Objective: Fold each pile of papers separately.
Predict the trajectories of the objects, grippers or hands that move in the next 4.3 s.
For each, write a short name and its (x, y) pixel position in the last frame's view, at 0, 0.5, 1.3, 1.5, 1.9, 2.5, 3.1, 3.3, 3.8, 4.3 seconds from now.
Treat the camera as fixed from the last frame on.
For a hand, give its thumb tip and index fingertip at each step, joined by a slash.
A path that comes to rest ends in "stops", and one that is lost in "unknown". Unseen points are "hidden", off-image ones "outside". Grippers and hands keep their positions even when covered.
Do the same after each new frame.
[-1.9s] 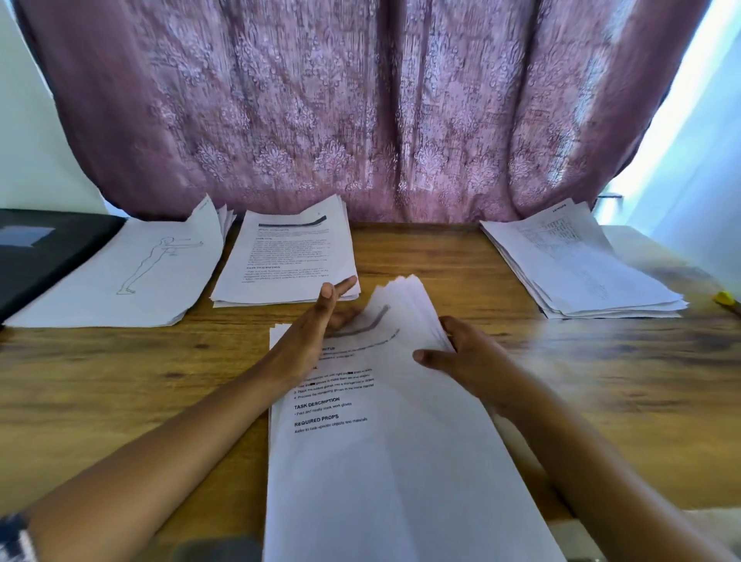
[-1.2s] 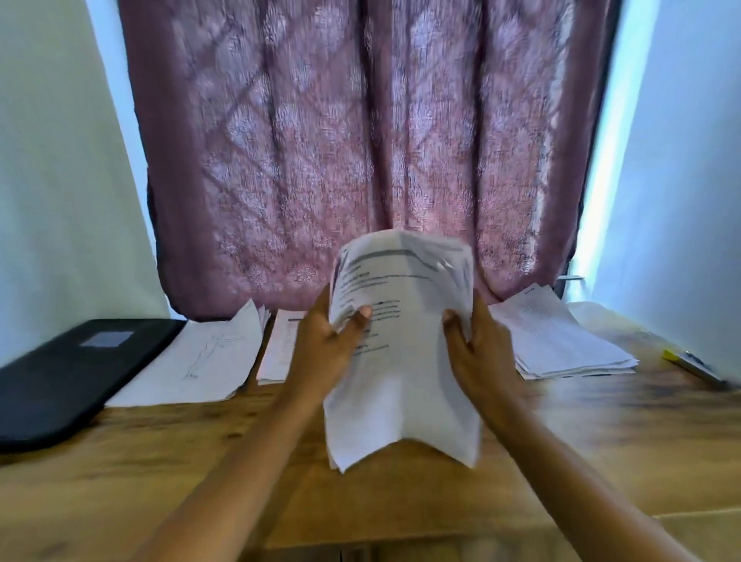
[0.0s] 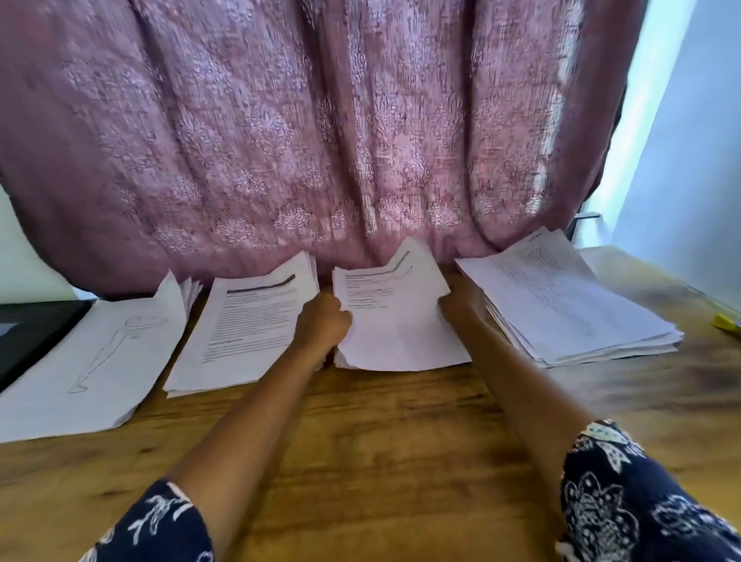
stack of printed text pages: (396, 315) (378, 334) stops
stack of pages with tables: (562, 299) (562, 299) (560, 297) (559, 298) (562, 296) (507, 273) (265, 362) (246, 368) (244, 561) outside
left hand: (348, 311)/(342, 315) (520, 317)/(501, 293) (534, 331)/(505, 307) (534, 331)/(507, 307) (533, 331)/(506, 305) (455, 276)/(439, 258) (244, 442)/(218, 399) (207, 441)/(190, 418) (140, 530)/(123, 454) (263, 462)/(277, 415)
right hand: (448, 296)/(443, 276) (568, 296)/(589, 284) (613, 288)/(635, 299) (613, 284)/(633, 293) (616, 300)/(621, 286) (578, 327)/(579, 308) (353, 326)/(364, 306) (370, 313)/(363, 302) (325, 439)/(327, 442) (321, 469)/(334, 441)

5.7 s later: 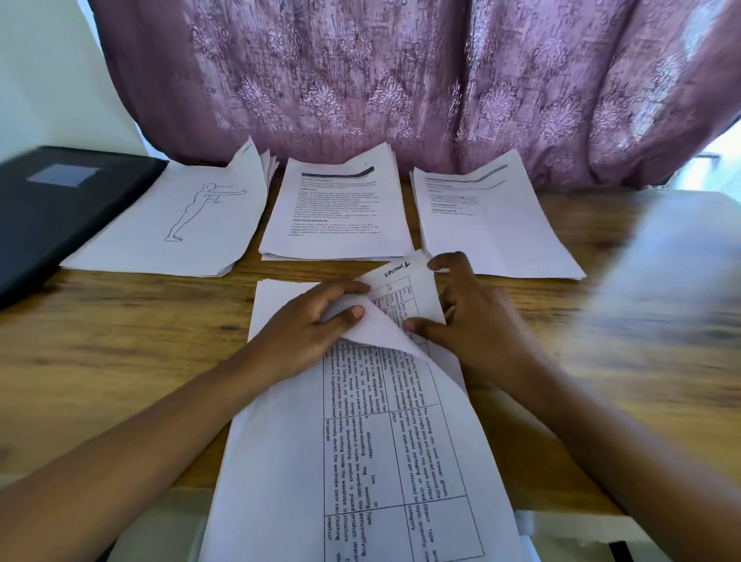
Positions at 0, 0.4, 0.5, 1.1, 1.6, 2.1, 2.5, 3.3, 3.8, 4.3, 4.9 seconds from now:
stack of pages with tables: (359, 429) (370, 447) (371, 433) (377, 414) (377, 414) (377, 414) (374, 427) (354, 426) stops
sheet with four-row table: (405, 290) (489, 340) (514, 309) outside (119, 372) (113, 376) stops
left hand: (371, 302)/(375, 281) (324, 273)/(300, 201) (325, 255)/(299, 196) (183, 96)/(173, 67) outside (135, 291)/(130, 254) (366, 326)/(372, 279) (350, 281)/(364, 257) (326, 257)/(354, 247) (364, 316)/(376, 287) (350, 276)/(367, 251)
right hand: (405, 320)/(425, 261) (482, 248)/(487, 231) (537, 198)/(540, 180) outside (215, 291)/(240, 267) (293, 230)/(302, 209) (405, 320)/(400, 297) (415, 320)/(415, 271) (411, 304)/(406, 240) (413, 321)/(420, 269) (382, 352)/(368, 312)

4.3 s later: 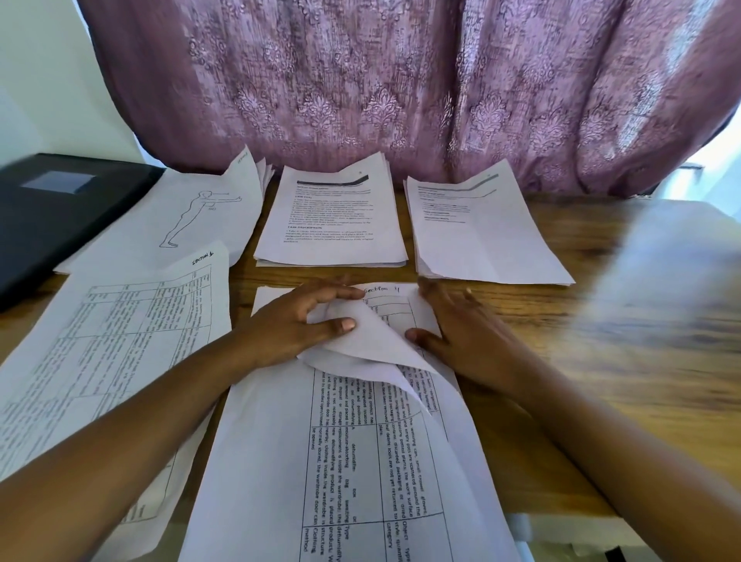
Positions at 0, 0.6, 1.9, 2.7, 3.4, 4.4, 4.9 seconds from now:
stack of pages with tables: (347, 429) (349, 427) (347, 428) (347, 428) (370, 427) (351, 531) (351, 531)
sheet with four-row table: (104, 382) (104, 382) (104, 382) (104, 382) (104, 382) (102, 387) (85, 326)
sheet with printed table: hidden hidden (403, 309) (404, 314) (476, 307) (308, 221) (316, 296)
left hand: (358, 321)/(369, 293) (343, 281)/(360, 258) (355, 322)/(364, 288) (354, 308)/(357, 264) (305, 261)/(311, 217) outside/(93, 477) outside
right hand: (406, 326)/(413, 275) (374, 356)/(362, 317) (404, 319)/(406, 269) (394, 334)/(404, 272) (516, 231)/(506, 213) (394, 117)/(397, 98) (398, 239)/(395, 226)

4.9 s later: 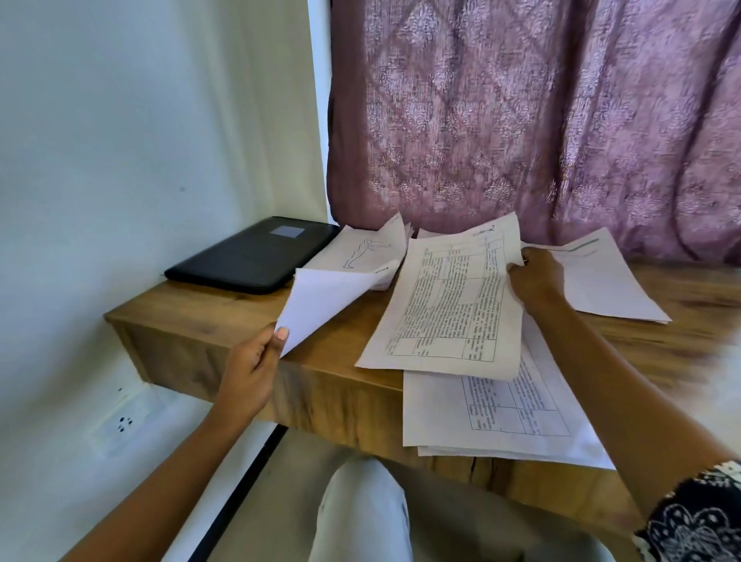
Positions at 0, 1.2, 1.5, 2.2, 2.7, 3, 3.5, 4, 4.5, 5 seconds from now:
stack of pages with tables: (498, 406) (498, 406) (498, 406) (494, 374) (496, 338) (497, 342) (509, 320) (505, 369) (536, 420) (536, 420)
sheet with four-row table: (324, 299) (362, 345) (337, 342) (333, 333) (333, 333) (333, 333) (333, 333) (333, 333) (333, 333) (340, 319)
sheet with printed table: (452, 301) (421, 355) (397, 351) hidden hidden hidden hidden hidden hidden hidden
sheet with printed table: hidden hidden hidden hidden (524, 291) (505, 296) (526, 298) (611, 255) (500, 219) (528, 320)
left hand: (284, 331)/(294, 341) (316, 326)/(312, 312) (307, 316)/(301, 305) (488, 323)/(487, 297) (482, 296)/(481, 286) (485, 303)/(487, 302) (475, 272)/(464, 260) (487, 320)/(481, 297) (363, 354)/(376, 319) (312, 375)/(336, 353)
right hand: (514, 266)/(510, 259) (398, 308)/(415, 284) (385, 301)/(413, 272) (502, 320)/(507, 300) (505, 311)/(516, 270) (511, 306)/(502, 299) (524, 318)/(530, 283) (633, 179)/(622, 171) (561, 117)/(548, 110) (556, 259)/(561, 262)

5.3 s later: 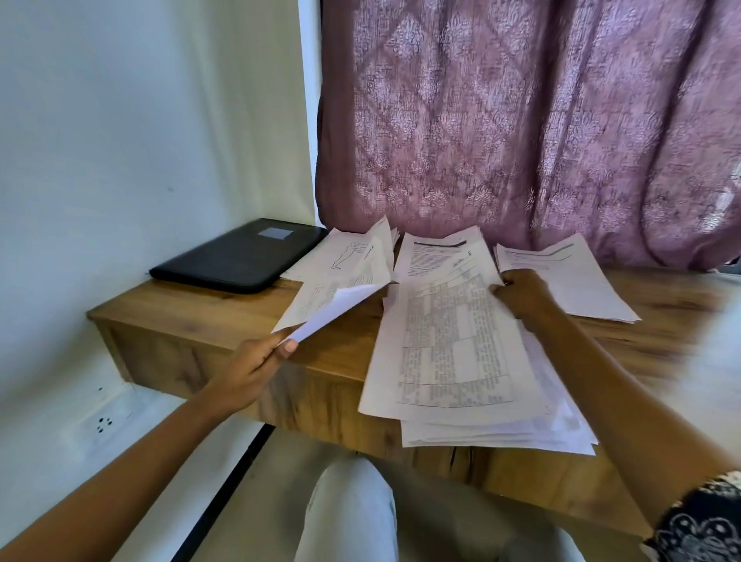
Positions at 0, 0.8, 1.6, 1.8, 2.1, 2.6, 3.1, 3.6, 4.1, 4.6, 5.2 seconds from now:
stack of pages with tables: (498, 431) (498, 431) (498, 431) (478, 363) (474, 360) (474, 374) (485, 348) (474, 379) (493, 418) stops
sheet with four-row table: (338, 290) (359, 326) (329, 333) (329, 333) (329, 333) (329, 333) (329, 333) (329, 333) (329, 333) (338, 313) (348, 311)
sheet with printed table: (452, 342) (436, 359) hidden hidden hidden hidden hidden hidden hidden hidden hidden
sheet with printed table: hidden hidden hidden hidden hidden (492, 283) (543, 304) (573, 205) (475, 260) (495, 352) (381, 358)
left hand: (295, 344)/(315, 326) (311, 286)/(304, 280) (415, 296)/(415, 269) (470, 290)/(462, 269) (468, 274)/(465, 268) (462, 296)/(468, 286) (456, 259)/(450, 246) (471, 299)/(458, 283) (365, 328)/(377, 310) (309, 365)/(324, 342) (324, 353)/(341, 326)
right hand: (492, 285)/(495, 286) (402, 297)/(409, 281) (485, 278)/(486, 273) (494, 296)/(501, 291) (491, 313)/(486, 306) (490, 323)/(490, 295) (511, 293)/(516, 262) (543, 192)/(532, 188) (487, 174)/(476, 171) (515, 285)/(515, 290) (423, 299)/(424, 298)

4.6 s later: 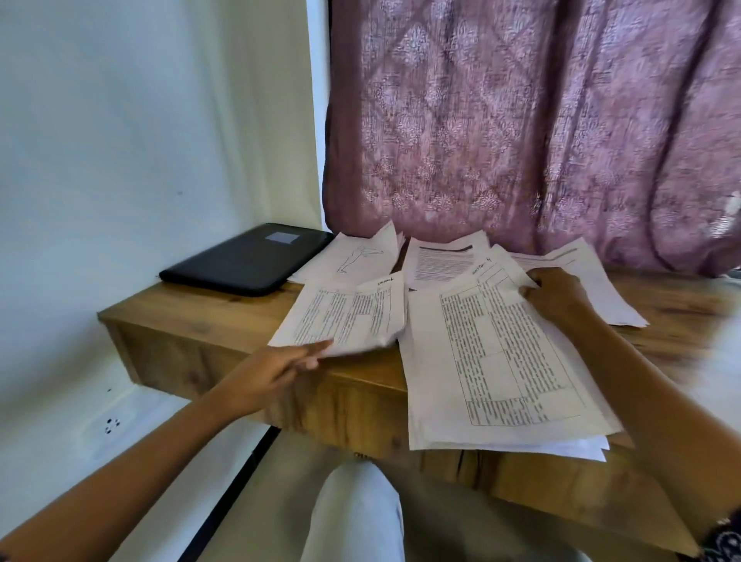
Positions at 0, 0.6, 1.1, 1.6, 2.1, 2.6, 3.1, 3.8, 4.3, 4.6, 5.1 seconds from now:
stack of pages with tables: (498, 440) (498, 440) (498, 440) (489, 372) (489, 362) (488, 361) (493, 344) (496, 342) (501, 363) stops
sheet with four-row table: (345, 315) (355, 313) (354, 333) (369, 310) (369, 310) (369, 310) (369, 310) (369, 310) (369, 310) (369, 310) (361, 342)
sheet with printed table: (504, 353) (389, 359) (417, 342) hidden hidden hidden hidden hidden hidden hidden hidden
sheet with printed table: hidden hidden hidden hidden (497, 300) (490, 312) (491, 300) (565, 334) (567, 248) (535, 180) (502, 237)
left hand: (316, 366)/(332, 344) (332, 354)/(349, 327) (351, 348)/(367, 326) (487, 289)/(474, 256) (470, 263)/(481, 290) (462, 259)/(470, 306) (454, 255)/(462, 301) (486, 295)/(464, 255) (486, 314)/(486, 296) (473, 254)/(466, 236) (388, 261)/(382, 256)
right hand: (522, 289)/(522, 293) (430, 302)/(430, 301) (446, 279)/(445, 270) (513, 299)/(511, 297) (499, 317)/(494, 311) (500, 325)/(501, 307) (491, 324)/(492, 287) (559, 276)/(553, 252) (602, 187)/(598, 179) (573, 111)/(564, 112) (544, 154)/(537, 143)

